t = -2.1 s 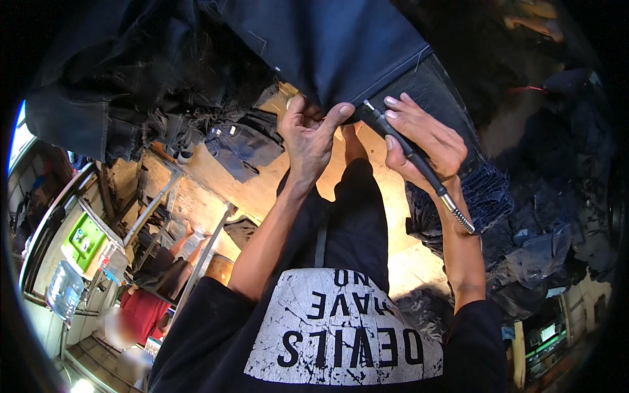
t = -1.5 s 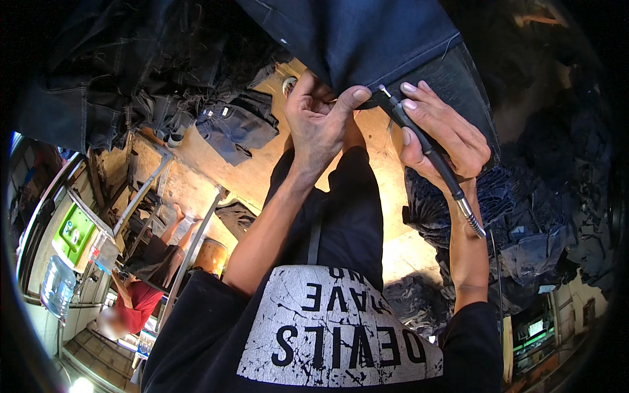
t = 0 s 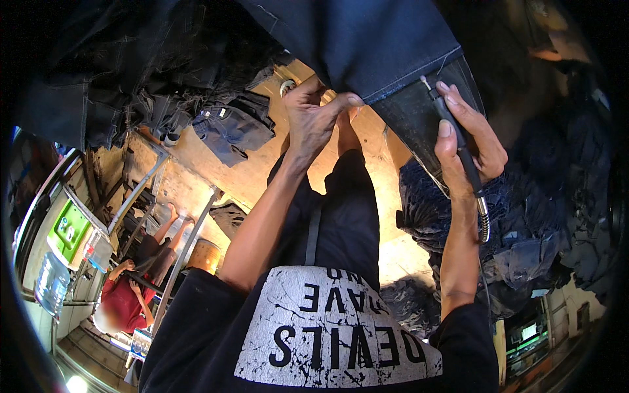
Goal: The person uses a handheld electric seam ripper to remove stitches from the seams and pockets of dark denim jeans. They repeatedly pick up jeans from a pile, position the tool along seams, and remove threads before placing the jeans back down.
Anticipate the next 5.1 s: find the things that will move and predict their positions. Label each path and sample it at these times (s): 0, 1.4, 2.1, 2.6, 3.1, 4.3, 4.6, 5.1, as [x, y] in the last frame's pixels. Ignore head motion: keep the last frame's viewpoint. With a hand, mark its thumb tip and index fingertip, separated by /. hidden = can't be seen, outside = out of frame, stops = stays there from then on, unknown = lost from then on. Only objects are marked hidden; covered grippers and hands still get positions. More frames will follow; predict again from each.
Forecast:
black corded electric seam ripper: [459, 142] [441, 153] [448, 148] [496, 139] [470, 113] [455, 151] [457, 149] [459, 144]
dark denim shorts: [364, 41] [363, 51] [360, 52] [356, 51] [358, 32] [346, 48] stops
left hand: [355, 97]/[345, 88] [344, 85]/[348, 72] [352, 83]/[350, 71] [353, 84]/[350, 72] [357, 81]/[354, 75] [358, 86]/[337, 61] [362, 87]/[334, 58] [361, 83]/[349, 64]
right hand: [443, 120]/[446, 96] [424, 128]/[427, 106] [432, 124]/[437, 103] [492, 123]/[489, 94] [438, 74]/[446, 73] [439, 127]/[443, 107] [440, 126]/[446, 105] [443, 125]/[450, 103]

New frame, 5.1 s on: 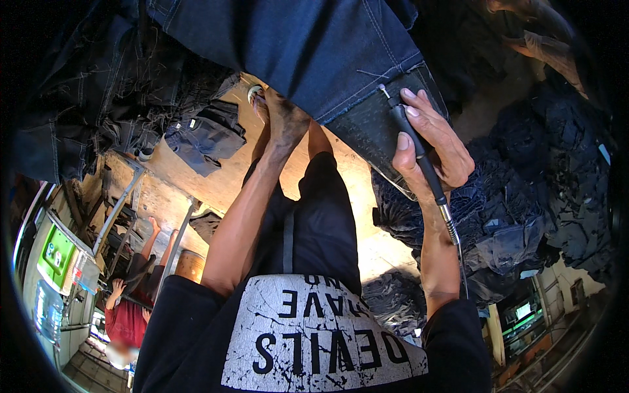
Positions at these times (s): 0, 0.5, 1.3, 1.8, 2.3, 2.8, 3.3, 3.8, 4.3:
black corded electric seam ripper: [419, 150] [422, 147] [439, 106] [435, 186] [403, 255] [329, 260] [310, 279] [415, 280] [442, 249]
dark denim shorts: [310, 54] [313, 54] [318, 16] [359, 75] [368, 164] [198, 149] [191, 137] stops
left hand: [318, 89]/[304, 72] [324, 91]/[298, 62] outside [369, 34]/outside [339, 178]/[334, 144] [198, 205]/[191, 195] [160, 173]/[148, 163] [239, 187]/[242, 167] [461, 225]/[478, 214]
right hand: [400, 131]/[407, 107] [407, 128]/[413, 105] [421, 58]/[433, 48] [451, 181]/[462, 178] [406, 233]/[414, 232] [310, 232]/[316, 225] [297, 253]/[300, 248] [430, 262]/[439, 266] [447, 231]/[458, 237]

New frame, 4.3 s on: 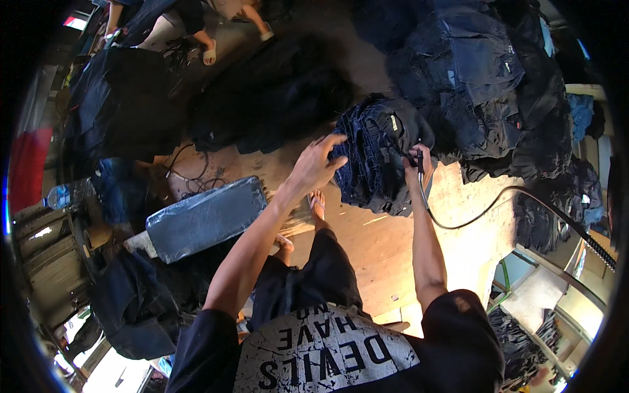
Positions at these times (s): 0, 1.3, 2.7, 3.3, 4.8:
black corded electric seam ripper: [421, 169] [203, 218] [193, 245] [193, 243] [193, 237]
dark denim shorts with white Dior label: [383, 149] [216, 207] [206, 204] [206, 202] [212, 203]
left hand: [347, 162]/[345, 138] [181, 245]/[168, 232] [183, 246]/[163, 239] stops
right hand: [402, 158]/[413, 146] [195, 229]/[187, 213] [191, 246]/[180, 241] [191, 245]/[180, 239] [190, 238]/[179, 232]

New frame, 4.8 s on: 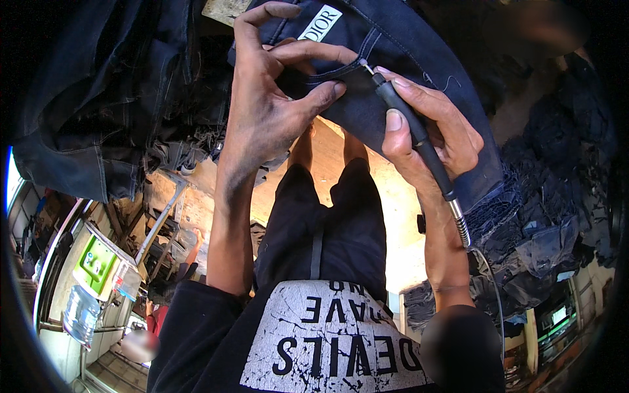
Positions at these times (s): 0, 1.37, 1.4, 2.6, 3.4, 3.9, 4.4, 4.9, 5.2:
black corded electric seam ripper: [421, 140] [439, 131] [439, 131] [493, 114] [461, 210] [446, 215] [447, 213] [452, 212] [468, 207]
dark denim shorts with white Dior label: [398, 69] [384, 78] [384, 77] [331, 48] [360, 93] [364, 104] stops
left hand: [341, 86]/[299, 13] [348, 98]/[323, 20] [348, 98]/[323, 20] [405, 156]/[384, 141] [400, 163]/[389, 146] [394, 159]/[385, 145] [394, 160]/[384, 145] [393, 160]/[384, 143] [394, 155]/[385, 142]
right hand: [392, 111]/[397, 82] [408, 99]/[416, 72] [408, 99]/[417, 73] [461, 76]/[469, 65] [453, 185]/[464, 162] [434, 195]/[432, 180] [438, 191]/[438, 177] [441, 190]/[442, 173] [457, 188]/[457, 168]

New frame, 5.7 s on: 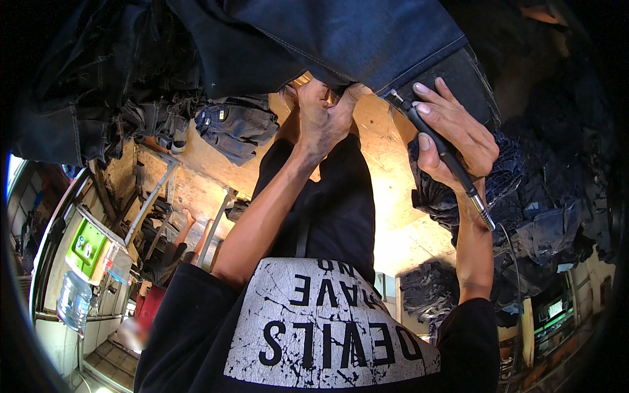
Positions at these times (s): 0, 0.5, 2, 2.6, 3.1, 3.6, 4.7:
black corded electric seam ripper: [439, 147] [444, 145] [455, 139] [460, 136] [463, 134] [467, 133] [475, 127]
left hand: [371, 88]/[358, 75] [373, 85]/[360, 78] [357, 84]/[359, 74] [351, 88]/[351, 89] [361, 81]/[360, 83] [371, 86]/[360, 73] [374, 93]/[344, 59]
right hand: [424, 129]/[419, 105] [428, 126]/[424, 103] [443, 120]/[441, 94] [447, 118]/[449, 91] [451, 118]/[452, 91] [457, 117]/[460, 90] [466, 108]/[472, 84]

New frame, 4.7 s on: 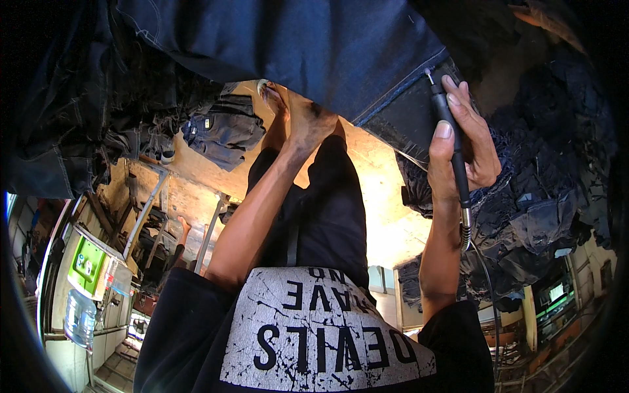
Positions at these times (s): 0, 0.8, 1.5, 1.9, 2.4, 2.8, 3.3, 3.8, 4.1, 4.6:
black corded electric seam ripper: [453, 142] [439, 164] [501, 130] [503, 168] [475, 117] [427, 93] [257, 53] [251, 63] [249, 62] [251, 52]
dark denim shorts with white Dior label: [310, 49] [302, 34] [289, 5] [371, 63] [308, 20] outside outside outside outside outside
left hand: [350, 102]/[315, 70] [328, 99]/[319, 81] [195, 7]/outside [257, 43]/[230, 31] outside [235, 36]/[189, 16] [219, 39]/[163, 15] [212, 42]/[160, 24] [209, 39]/[161, 24] [218, 43]/[157, 22]
right hand: [444, 121]/[450, 95] [445, 145]/[443, 113] [468, 87]/[486, 78] [497, 138]/[504, 133] [434, 74]/[448, 56] [384, 46]/[384, 26] [219, 34]/[213, 7] [221, 52]/[215, 28] [219, 53]/[214, 29] [222, 46]/[217, 21]

